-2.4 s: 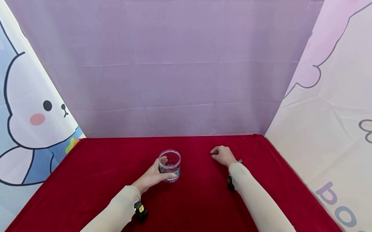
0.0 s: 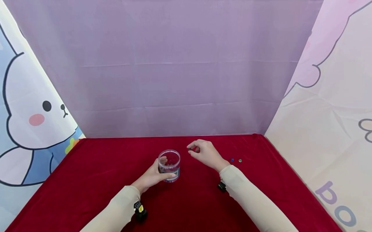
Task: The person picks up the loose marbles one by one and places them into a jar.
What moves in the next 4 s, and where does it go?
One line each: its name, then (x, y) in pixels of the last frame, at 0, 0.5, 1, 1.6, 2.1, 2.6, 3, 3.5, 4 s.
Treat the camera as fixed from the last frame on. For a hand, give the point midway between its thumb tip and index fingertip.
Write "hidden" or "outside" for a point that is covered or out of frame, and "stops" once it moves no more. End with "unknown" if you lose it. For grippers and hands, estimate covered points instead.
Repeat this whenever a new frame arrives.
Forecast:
dark glass marble: (189, 150) (182, 150) (175, 153) (173, 154) hidden hidden hidden hidden hidden
right hand: (187, 152) (180, 153) (173, 155) (171, 157) (172, 157) (175, 156) (181, 156) (189, 156) (196, 155)

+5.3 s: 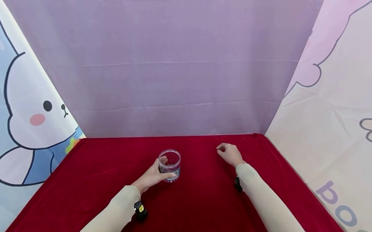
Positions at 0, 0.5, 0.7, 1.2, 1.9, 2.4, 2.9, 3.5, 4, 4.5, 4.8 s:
blue glass marble: hidden hidden hidden (220, 155) (219, 154) (219, 153) (217, 152) (212, 152) (207, 151) (202, 151) (198, 150)
right hand: (217, 151) (218, 153) (218, 154) (218, 156) (218, 155) (217, 154) (214, 153) (210, 153) (205, 153) (200, 152) (196, 151)

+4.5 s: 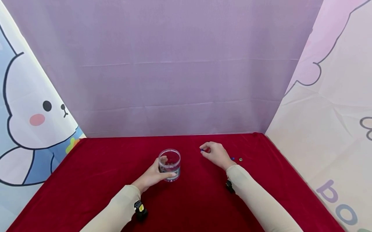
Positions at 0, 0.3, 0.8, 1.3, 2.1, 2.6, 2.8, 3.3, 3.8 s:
blue glass marble: (202, 150) (198, 149) (193, 149) (189, 149) (182, 149) (178, 150) (175, 151) (175, 152) hidden
right hand: (199, 151) (196, 151) (191, 150) (187, 150) (180, 151) (175, 152) (174, 153) (172, 154) unknown

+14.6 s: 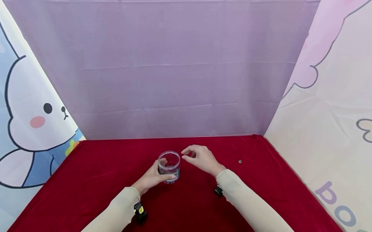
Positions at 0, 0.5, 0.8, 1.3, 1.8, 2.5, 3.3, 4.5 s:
right hand: (181, 156) (192, 157) (196, 157) (204, 157) (215, 157) (231, 156) (238, 158) (238, 162)

